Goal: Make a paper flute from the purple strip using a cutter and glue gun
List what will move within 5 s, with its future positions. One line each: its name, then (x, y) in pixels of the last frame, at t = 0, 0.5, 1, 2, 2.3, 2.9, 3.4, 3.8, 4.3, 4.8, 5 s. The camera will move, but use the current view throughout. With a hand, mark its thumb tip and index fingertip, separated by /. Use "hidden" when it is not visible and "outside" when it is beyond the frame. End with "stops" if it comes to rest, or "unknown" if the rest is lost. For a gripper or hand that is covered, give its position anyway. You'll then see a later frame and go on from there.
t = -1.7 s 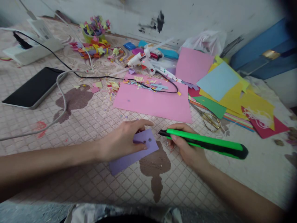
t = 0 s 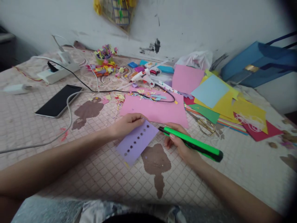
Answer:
purple paper strip with holes: (137, 142) (137, 140) (139, 144) (159, 125) (160, 123) (165, 119) (162, 120) (162, 122) (155, 127) (150, 131) (150, 134)
green and black utility knife: (192, 144) (183, 130) (174, 136) (196, 124) (197, 123) (203, 121) (200, 123) (199, 123) (192, 126) (189, 131) (188, 130)
small yellow paper scrap: (127, 165) (127, 165) (127, 165) (127, 165) (127, 165) (127, 165) (127, 165) (126, 154) hidden hidden hidden
left hand: (147, 121)/(148, 124) (146, 121)/(148, 124) (149, 127)/(152, 124) (133, 199)/(155, 186) (123, 150)/(135, 132) (127, 134)/(137, 124) (114, 135)/(121, 127) (128, 156)/(126, 159) (133, 110)/(133, 111) (147, 124)/(146, 125) (146, 126)/(146, 127)
right hand: (170, 134)/(166, 126) (168, 120)/(163, 111) (155, 132)/(158, 120) (176, 118)/(183, 109) (177, 117)/(185, 109) (182, 115)/(190, 108) (180, 115)/(187, 108) (178, 116)/(186, 110) (173, 120)/(179, 111) (170, 125)/(175, 114) (168, 126)/(173, 114)

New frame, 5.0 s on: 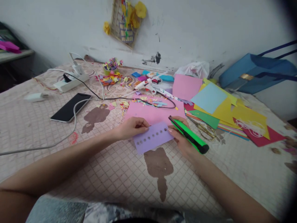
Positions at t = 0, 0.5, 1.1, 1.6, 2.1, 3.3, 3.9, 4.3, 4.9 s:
purple paper strip with holes: (153, 138) (152, 140) (151, 139) (150, 140) (150, 140) (145, 145) (151, 142) (143, 131) (143, 133)
green and black utility knife: (188, 134) (187, 135) (186, 137) (186, 137) (185, 137) (191, 144) (194, 139) (193, 136) (191, 135)
left hand: (149, 130)/(149, 131) (148, 132)/(149, 132) (147, 132)/(148, 133) (147, 133)/(148, 133) (147, 133)/(148, 134) (147, 137)/(146, 134) (149, 149)/(152, 142) (143, 120)/(139, 129) (145, 123)/(137, 131)
right hand: (169, 130)/(174, 119) (168, 132)/(173, 120) (167, 134)/(169, 122) (167, 135)/(169, 122) (166, 135)/(170, 123) (171, 135)/(169, 127) (175, 130)/(174, 123) (177, 128)/(180, 119) (176, 128)/(178, 123)

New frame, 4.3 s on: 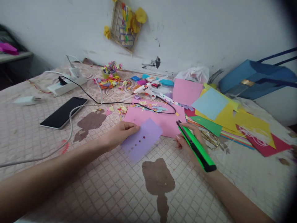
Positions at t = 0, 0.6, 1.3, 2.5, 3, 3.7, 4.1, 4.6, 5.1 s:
purple paper strip with holes: (142, 140) (141, 143) (141, 142) (145, 136) (159, 160) (159, 159) (160, 159) (159, 159) (146, 162)
green and black utility knife: (196, 146) (194, 145) (197, 134) (188, 139) (194, 139) (195, 145) (198, 151) (198, 148) (199, 147)
left hand: (141, 128)/(138, 137) (144, 132)/(135, 140) (143, 130)/(137, 138) (142, 131)/(139, 137) (152, 183)/(160, 152) (152, 175)/(159, 151) (153, 174)/(158, 151) (152, 168)/(153, 149) (140, 155)/(141, 150)
right hand: (179, 136)/(182, 126) (178, 137)/(179, 130) (193, 130)/(186, 116) (183, 137)/(179, 127) (190, 133)/(181, 128) (186, 140)/(180, 132) (188, 147)/(179, 137) (188, 144)/(181, 136) (189, 143)/(182, 134)

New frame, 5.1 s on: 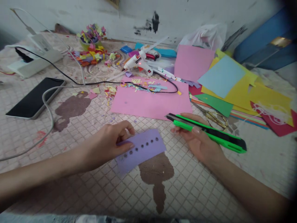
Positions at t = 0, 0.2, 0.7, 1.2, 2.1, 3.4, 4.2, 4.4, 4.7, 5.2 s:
purple paper strip with holes: (140, 151) (136, 156) (138, 157) (139, 159) (139, 160) hidden hidden (140, 159) stops
green and black utility knife: (207, 133) (210, 139) (201, 149) (199, 158) (201, 162) (198, 163) (205, 159) stops
left hand: (133, 144)/(134, 138) (125, 147)/(124, 140) (142, 164)/(149, 148) (142, 168)/(153, 148) (142, 167)/(154, 148) unknown
right hand: (194, 128)/(185, 117) (183, 135)/(178, 126) (168, 140)/(163, 131) (166, 147)/(162, 138) (164, 148)/(157, 139) (164, 147)/(157, 139) (167, 145)/(161, 138) stops

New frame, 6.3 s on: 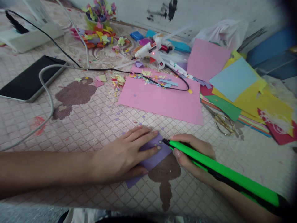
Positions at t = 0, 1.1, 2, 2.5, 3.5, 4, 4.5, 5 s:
green and black utility knife: (225, 173) (224, 174) (223, 171) (222, 169) (225, 171) (225, 165) (222, 189) (215, 191)
left hand: (147, 169)/(161, 150) (146, 169)/(160, 150) (146, 170)/(160, 150) (146, 171)/(159, 151) (144, 180)/(159, 156) (146, 158)/(153, 147) (145, 156)/(156, 140) (145, 156)/(156, 139)
right hand: (177, 150)/(171, 141) (177, 150)/(170, 143) (178, 148)/(172, 142) (177, 149)/(170, 142) (178, 149)/(171, 144) (179, 147)/(174, 139) (173, 159)/(166, 151) (168, 159)/(161, 152)

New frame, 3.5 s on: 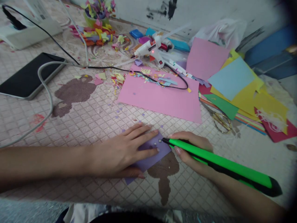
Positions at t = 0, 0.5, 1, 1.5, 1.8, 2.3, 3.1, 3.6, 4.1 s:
purple paper strip with holes: (147, 160) (145, 158) (143, 158) (143, 159) (141, 159) (142, 162) (152, 160) (140, 172) (140, 172)
green and black utility knife: (220, 164) (221, 158) (217, 179) (210, 181) (211, 174) (213, 147) (233, 148) (192, 147) (190, 143)
left hand: (143, 176)/(158, 153) (146, 154)/(152, 144) (145, 152)/(155, 137) (144, 152)/(155, 137) (139, 138)/(154, 134) (142, 135)/(151, 129) (148, 164)/(157, 145) (187, 140)/(180, 147) (179, 148)/(172, 140)
right hand: (177, 146)/(170, 140) (178, 144)/(173, 136) (171, 155)/(164, 147) (167, 155)/(160, 149) (168, 153)/(161, 145) (178, 134)/(175, 128) (187, 124)/(185, 115) (165, 125)/(170, 98) (175, 124)/(161, 117)

